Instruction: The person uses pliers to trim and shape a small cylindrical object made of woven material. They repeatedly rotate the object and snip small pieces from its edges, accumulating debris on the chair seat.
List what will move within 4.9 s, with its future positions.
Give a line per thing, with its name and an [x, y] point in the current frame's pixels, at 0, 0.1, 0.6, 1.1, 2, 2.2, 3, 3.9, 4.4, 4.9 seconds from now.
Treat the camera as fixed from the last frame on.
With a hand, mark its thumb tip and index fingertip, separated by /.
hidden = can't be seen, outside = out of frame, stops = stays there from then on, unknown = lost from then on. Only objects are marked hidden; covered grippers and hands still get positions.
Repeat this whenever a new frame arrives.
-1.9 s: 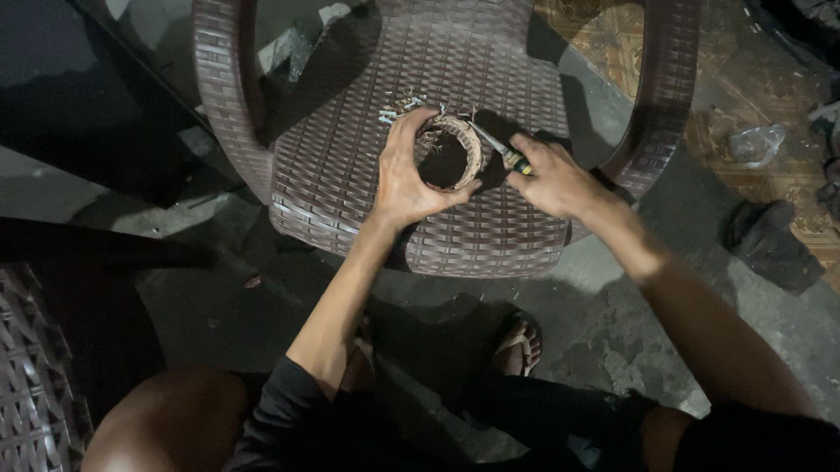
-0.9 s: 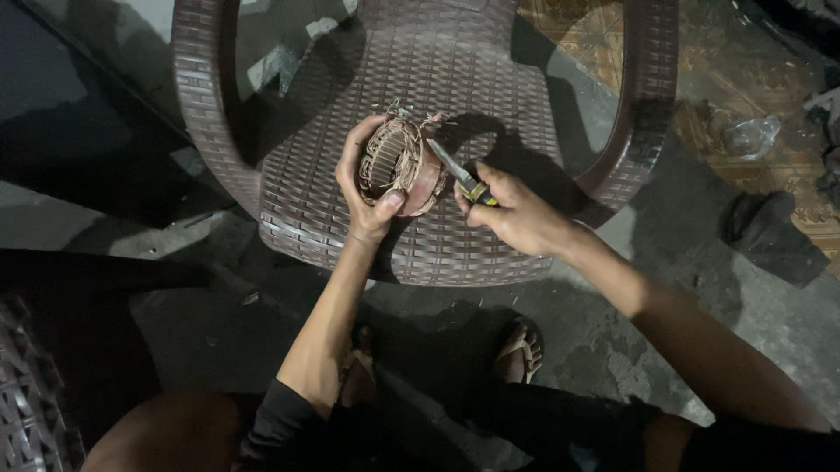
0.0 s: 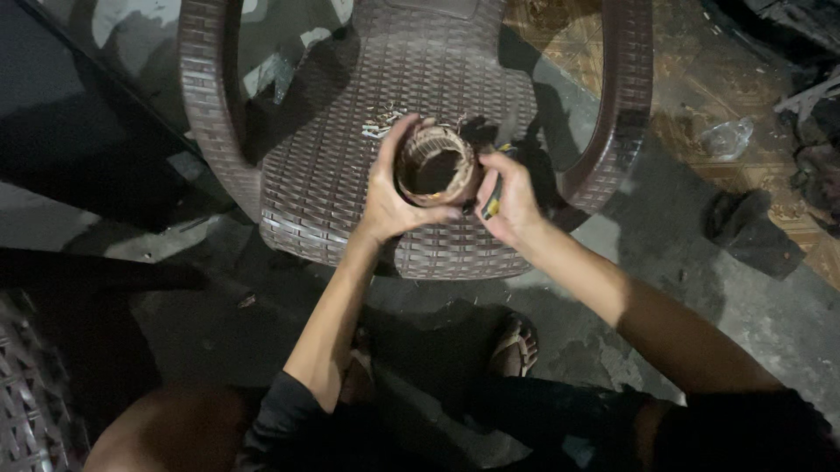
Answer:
reddish-brown ring-shaped motor stator: [437, 167] [446, 173] [433, 157] [420, 150] stops
yellow and black long-nose pliers: [499, 164] [507, 156] [480, 156] [470, 143] [466, 153] [475, 165] [451, 195] [454, 193] [444, 189] [444, 188]
left hand: [460, 216]/[413, 115] [464, 228]/[421, 115] [458, 206]/[404, 110] [447, 172]/[414, 120] [450, 172]/[411, 120] [447, 175]/[408, 121] [447, 179]/[403, 122] [451, 184]/[404, 125] [450, 177]/[396, 123] [449, 176]/[396, 123]
right hand: [484, 152]/[467, 152] [497, 155]/[474, 151] [477, 130]/[453, 139] [471, 139]/[445, 138] [455, 149]/[442, 153] [455, 181]/[457, 176] [447, 216]/[436, 207] [457, 205]/[444, 206] [453, 199]/[439, 200] [451, 201]/[439, 198]

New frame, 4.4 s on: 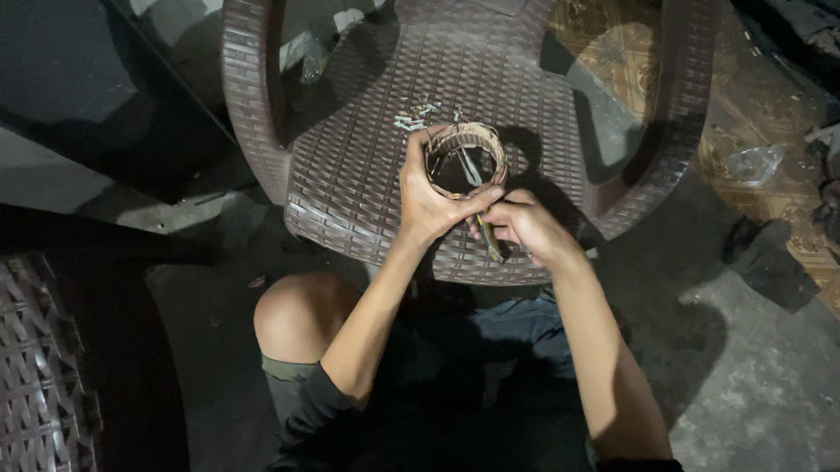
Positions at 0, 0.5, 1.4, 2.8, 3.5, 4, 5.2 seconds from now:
reddish-brown ring-shaped motor stator: [466, 161] [464, 160] [449, 153] [458, 159] [434, 147] [457, 145] [450, 144]
yellow and black long-nose pliers: [480, 199] [482, 198] [462, 194] [461, 203] [506, 170] [505, 160] [493, 171]
left hand: [498, 190]/[445, 128] [496, 189]/[446, 128] [477, 177]/[428, 125] [486, 186]/[432, 125] [379, 130]/[437, 122] [400, 127]/[462, 125] [392, 141]/[452, 135]
right hand: [490, 211]/[474, 209] [488, 213]/[475, 208] [465, 207]/[456, 207] [459, 219]/[453, 218] [479, 174]/[484, 162] [481, 162]/[486, 160] [460, 183]/[470, 162]

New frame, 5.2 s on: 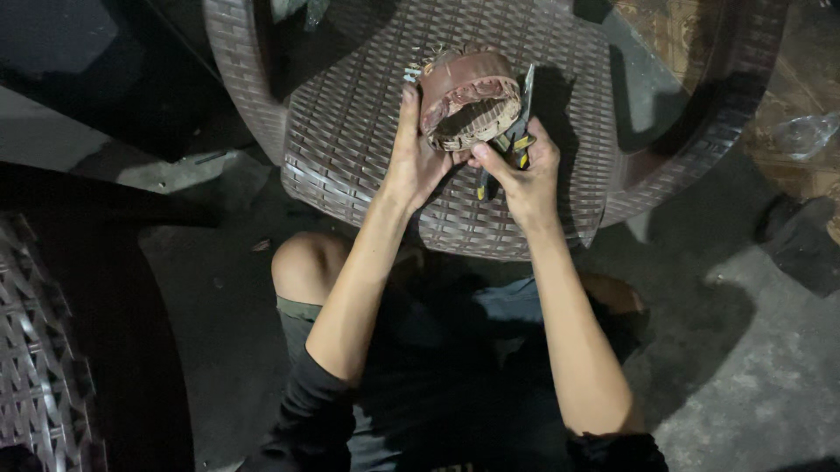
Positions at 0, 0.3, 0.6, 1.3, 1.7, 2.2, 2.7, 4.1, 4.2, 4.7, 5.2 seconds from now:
reddish-brown ring-shaped motor stator: [469, 100] [467, 105] [468, 108] [467, 107] [468, 108] [462, 111] [479, 133] [486, 127] [490, 129] [486, 120] [485, 106]
yellow and black long-nose pliers: [516, 132] [513, 137] [515, 137] [512, 138] [512, 140] [507, 141] [531, 156] [526, 171] [525, 172] [523, 198] [512, 206]
left hand: [402, 93]/[471, 90] [400, 94]/[466, 87] [399, 95]/[469, 89] [395, 101]/[463, 88] [396, 95]/[477, 95] [396, 93]/[470, 90] [438, 90]/[487, 104] [459, 87]/[488, 97] [464, 88]/[490, 100] [450, 79]/[489, 94] [430, 78]/[487, 91]
right hand: [477, 145]/[490, 121] [473, 149]/[486, 126] [472, 152]/[485, 123] [469, 156]/[484, 122] [469, 153]/[483, 122] [472, 160]/[488, 133] [505, 166]/[506, 146] [541, 218]/[554, 181] [545, 219]/[552, 182] [533, 217]/[534, 226] [521, 232]/[497, 241]

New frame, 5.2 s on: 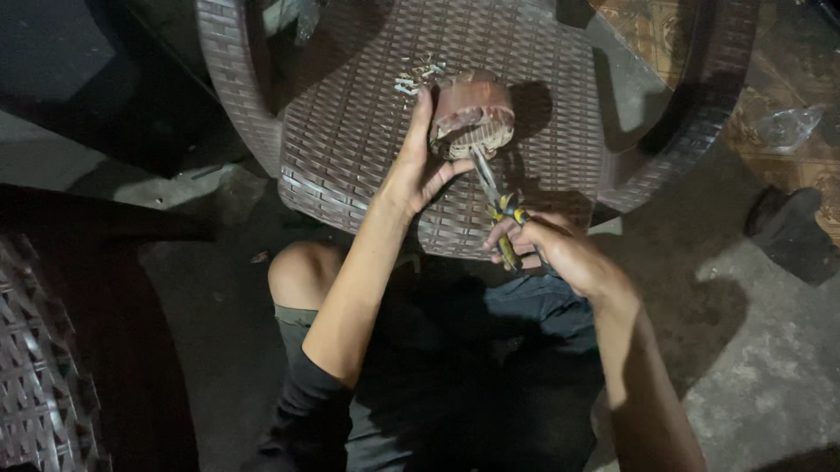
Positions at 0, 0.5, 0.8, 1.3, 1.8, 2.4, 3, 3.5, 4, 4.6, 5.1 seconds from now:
reddish-brown ring-shaped motor stator: [471, 115] [474, 106] [472, 104] [473, 113] [484, 169] [495, 178] [500, 186] [497, 190] [491, 187] [491, 190] [504, 193]
yellow and black long-nose pliers: [503, 210] [489, 214] [490, 216] [495, 220] [498, 223] [499, 220] [501, 225] [499, 223] [499, 220] [504, 227] [595, 235]
left hand: [417, 91]/[473, 100] [427, 93]/[482, 93] [423, 94]/[480, 93] [433, 116]/[472, 89] [463, 210]/[467, 89] [478, 229]/[487, 87] [484, 238]/[497, 89] [469, 237]/[486, 88] [464, 230]/[479, 83] [467, 235]/[471, 77] [492, 246]/[465, 86]
right hand: [512, 235]/[490, 245] [504, 235]/[480, 246] [504, 235]/[480, 247] [504, 244]/[487, 252] [511, 243]/[489, 247] [511, 252]/[490, 246] [510, 258]/[493, 252] [513, 254]/[495, 243] [509, 252]/[492, 243] [514, 261]/[497, 251] [601, 262]/[586, 253]

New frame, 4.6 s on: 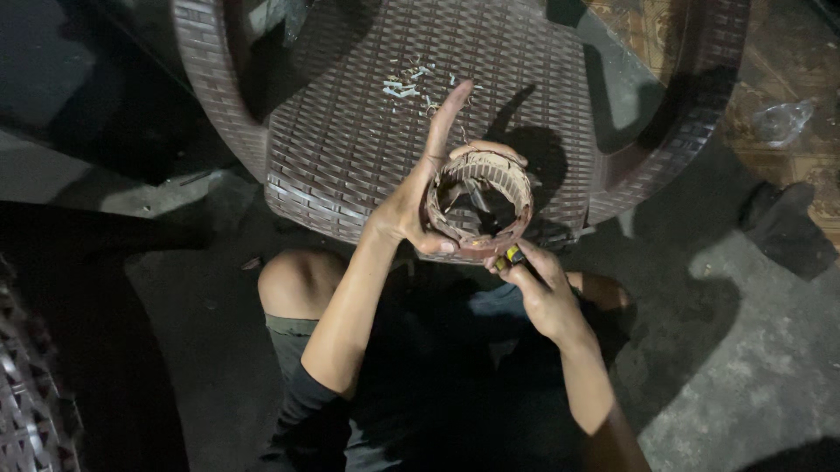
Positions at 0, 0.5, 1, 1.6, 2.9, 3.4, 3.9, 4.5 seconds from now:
reddish-brown ring-shaped motor stator: [479, 202] [492, 203] [500, 203] [504, 208] [497, 203] [495, 204] [497, 202] [498, 197]
yellow and black long-nose pliers: [493, 233] [587, 239] [537, 112] [528, 98] [565, 150] [588, 161] [589, 159] [570, 159]
left hand: [455, 250]/[457, 84] [481, 257]/[451, 93] [487, 256]/[463, 93] [483, 258]/[478, 102] [491, 253]/[487, 140] [473, 172]/[468, 156] [475, 166]/[475, 156] [483, 198]/[467, 169]
right hand: [505, 268]/[487, 258] [593, 267]/[577, 258] [502, 155]/[522, 137] [494, 154]/[508, 139] [518, 188]/[532, 171] [528, 182]/[552, 182] [528, 177]/[552, 176] [530, 178]/[540, 175]

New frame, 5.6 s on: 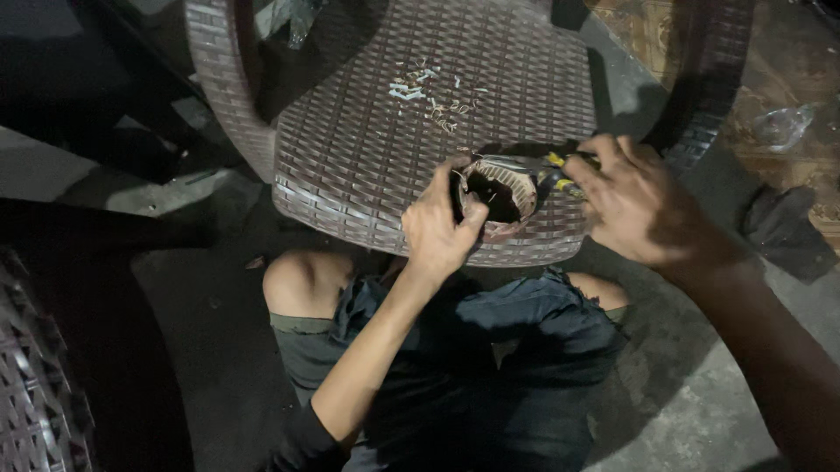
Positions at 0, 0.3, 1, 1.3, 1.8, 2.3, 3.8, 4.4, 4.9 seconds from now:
yellow and black long-nose pliers: [551, 170] [551, 178] [546, 197] [543, 198] [541, 196] [525, 205] [519, 216] [519, 226] [535, 232]
left hand: [477, 198]/[458, 156] [476, 199]/[462, 157] [478, 201]/[469, 157] [477, 203]/[468, 158] [477, 204]/[471, 161] [477, 205]/[471, 161] [478, 170]/[463, 166] [467, 169]/[463, 165] [462, 159]/[501, 178]
right hand: [580, 203]/[569, 159] [580, 209]/[571, 164] [570, 240]/[570, 190] [567, 240]/[567, 190] [570, 238]/[568, 190] [537, 237]/[552, 197] [515, 226]/[533, 210] [516, 237]/[538, 223] [529, 251]/[545, 243]

